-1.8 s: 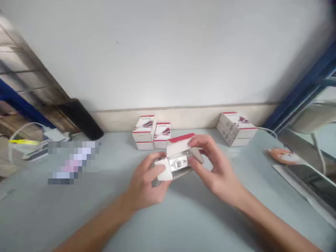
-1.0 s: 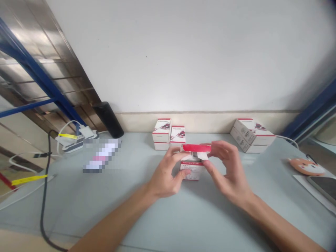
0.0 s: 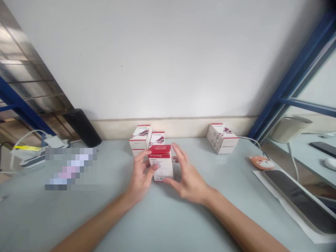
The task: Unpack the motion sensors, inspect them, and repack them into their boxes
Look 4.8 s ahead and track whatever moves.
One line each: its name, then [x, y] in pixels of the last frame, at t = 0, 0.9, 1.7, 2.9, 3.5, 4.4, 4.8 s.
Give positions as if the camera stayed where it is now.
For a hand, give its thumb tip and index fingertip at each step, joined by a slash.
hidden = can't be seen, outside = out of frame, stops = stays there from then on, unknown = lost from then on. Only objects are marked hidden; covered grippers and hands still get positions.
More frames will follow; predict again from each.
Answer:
white and red sensor box: [162, 163] [153, 141] [154, 137] [152, 135] stops
white and red sensor box: [223, 134] [223, 134] [223, 134] [201, 131] [174, 160] [169, 163] [169, 163]
left hand: [155, 165]/[149, 154] [137, 150]/[134, 141] [138, 149]/[133, 138] [131, 154]/[131, 144] [156, 162]/[155, 149] [149, 158]/[153, 149] [148, 159]/[153, 149]
right hand: [167, 180]/[172, 146] [157, 153]/[152, 141] [158, 151]/[162, 138] [211, 133]/[212, 130] [185, 148]/[175, 152] [180, 151]/[171, 156] [181, 151]/[172, 157]

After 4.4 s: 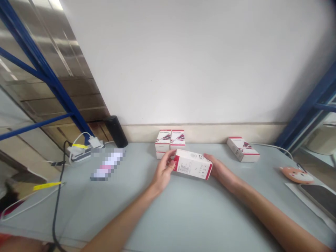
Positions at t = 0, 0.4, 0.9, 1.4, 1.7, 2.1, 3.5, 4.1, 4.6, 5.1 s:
white and red sensor box: [193, 165] [192, 165] [197, 164] [199, 161] [199, 162] [183, 170] [200, 170] [210, 161] [201, 165] [196, 165]
white motion sensor: hidden hidden hidden hidden hidden hidden hidden hidden [224, 150] [232, 157]
clear plastic bag: hidden hidden hidden hidden hidden hidden hidden hidden [227, 148] [231, 156]
left hand: [175, 159]/[176, 151] [174, 159]/[176, 151] [167, 155]/[172, 151] [170, 154]/[172, 150] [174, 154]/[175, 157] [165, 150]/[167, 160] [209, 197]/[195, 188] [199, 174]/[202, 156] [195, 173]/[198, 154] [189, 166]/[192, 161]
right hand: [204, 154]/[193, 159] [204, 155]/[194, 159] [206, 152]/[197, 158] [208, 151]/[198, 156] [207, 152]/[196, 156] [205, 162]/[200, 152] [203, 171]/[204, 178] [216, 150]/[214, 149] [241, 139]/[236, 141] [234, 145]/[237, 146]

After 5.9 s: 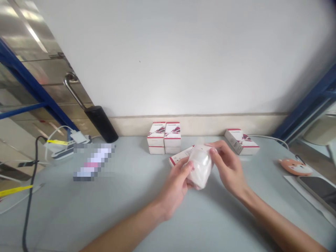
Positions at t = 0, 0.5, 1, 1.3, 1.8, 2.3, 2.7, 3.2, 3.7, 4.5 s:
white motion sensor: [200, 170] [205, 178] [215, 182] [201, 184] [197, 178] [193, 169] [202, 179] [206, 185] stops
clear plastic bag: [201, 165] [208, 169] [230, 152] [221, 139] [211, 140] stops
left hand: [192, 160]/[199, 160] [195, 163]/[210, 162] [211, 186]/[217, 180] [201, 192]/[210, 177] [189, 170]/[206, 174] [185, 161]/[201, 163] [193, 169]/[209, 173] [199, 177]/[214, 183] stops
right hand: [212, 150]/[207, 151] [220, 147]/[219, 152] [250, 134]/[247, 137] [234, 137]/[240, 139] [225, 140]/[221, 134] [205, 149]/[209, 163] [249, 125]/[242, 133] [277, 119]/[273, 130] [279, 119]/[271, 132] [268, 130]/[268, 133]

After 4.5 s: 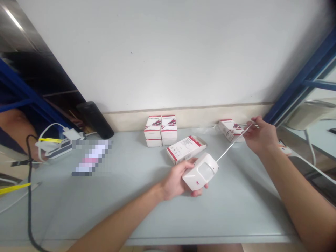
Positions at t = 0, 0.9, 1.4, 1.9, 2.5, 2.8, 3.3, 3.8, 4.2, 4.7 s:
white motion sensor: [201, 172] [200, 173] [200, 173] [199, 174] [195, 167] [189, 162] [185, 157] stops
left hand: [195, 164]/[206, 167] [195, 165]/[208, 169] [195, 165]/[207, 168] [195, 165]/[207, 169] [189, 158]/[200, 159] [182, 154]/[195, 157] [176, 148]/[192, 152] [179, 149]/[193, 154] [178, 147]/[191, 152] [178, 148]/[195, 152]

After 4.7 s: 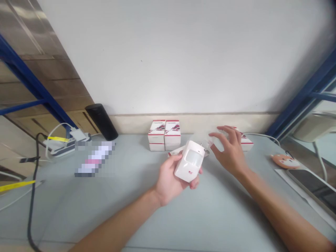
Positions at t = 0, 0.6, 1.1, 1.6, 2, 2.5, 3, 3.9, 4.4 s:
white motion sensor: [190, 162] [190, 162] [194, 161] [191, 158] [193, 158] [195, 155] [195, 152] [189, 156] [193, 157]
clear plastic bag: [205, 141] [206, 139] [211, 131] [207, 134] [204, 136] [207, 129] [211, 129] [205, 142] [202, 148]
left hand: [182, 154]/[198, 159] [182, 152]/[192, 146] [185, 151]/[193, 142] [184, 149]/[191, 139] [187, 151]/[188, 138] [190, 154]/[190, 144] [184, 154]/[182, 149] [186, 160]/[182, 142] [193, 166]/[187, 143]
right hand: [214, 142]/[210, 136] [209, 145]/[205, 139] [213, 142]/[216, 132] unknown

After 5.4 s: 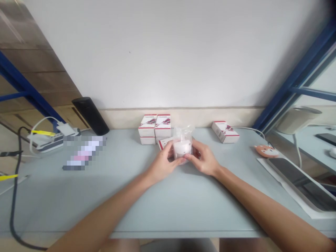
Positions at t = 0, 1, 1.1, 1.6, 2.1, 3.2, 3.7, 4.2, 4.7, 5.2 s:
clear plastic bag: [183, 139] [184, 140] [184, 140] [184, 141] [184, 140] [183, 141] [183, 141] [184, 141] [187, 147] [188, 148]
left hand: [187, 159]/[182, 143] [186, 159]/[183, 144] [185, 159]/[183, 144] [185, 159]/[183, 145] [185, 158]/[183, 145] [185, 158]/[183, 145] [185, 158]/[182, 145] [186, 161]/[182, 143] [188, 162]/[182, 140] [186, 161]/[185, 153]
right hand: [184, 155]/[186, 152] [185, 157]/[187, 154] [185, 157]/[187, 154] [185, 157]/[188, 155] [185, 158]/[187, 154] [185, 157]/[187, 154] [185, 157]/[188, 156] [186, 161]/[184, 156] [187, 166]/[188, 161] [187, 167]/[188, 161]

